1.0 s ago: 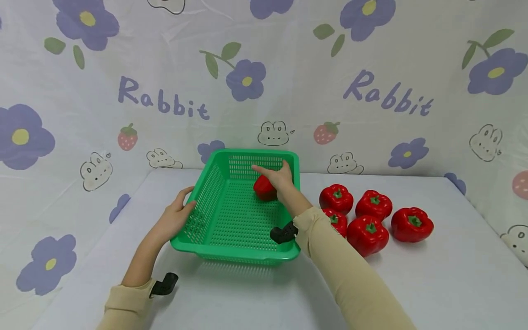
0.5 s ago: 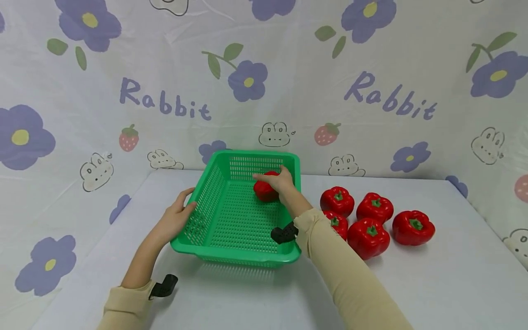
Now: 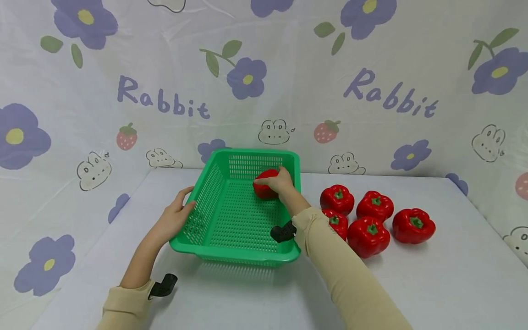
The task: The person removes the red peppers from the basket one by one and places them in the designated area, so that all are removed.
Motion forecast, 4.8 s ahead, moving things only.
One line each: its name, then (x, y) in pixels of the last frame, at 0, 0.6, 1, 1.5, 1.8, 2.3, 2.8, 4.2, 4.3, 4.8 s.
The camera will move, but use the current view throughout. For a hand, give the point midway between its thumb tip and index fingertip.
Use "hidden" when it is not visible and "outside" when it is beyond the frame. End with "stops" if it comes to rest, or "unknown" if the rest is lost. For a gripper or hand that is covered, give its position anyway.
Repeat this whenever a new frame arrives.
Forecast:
red bell pepper: (267, 184) (266, 184) (264, 185) (259, 182) (253, 181) (257, 168) (286, 171) (420, 233) (431, 238) (421, 257)
right hand: (273, 172) (274, 174) (273, 175) (267, 174) (262, 172) (267, 161) (296, 164) unknown

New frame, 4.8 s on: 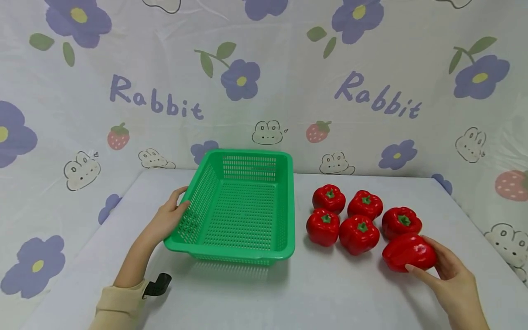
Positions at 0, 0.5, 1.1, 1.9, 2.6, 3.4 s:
red bell pepper: (408, 253) (406, 255) (403, 259) (398, 263) (401, 260) (405, 255)
right hand: (409, 239) (410, 238) (404, 244) (393, 248) (400, 249) (404, 247)

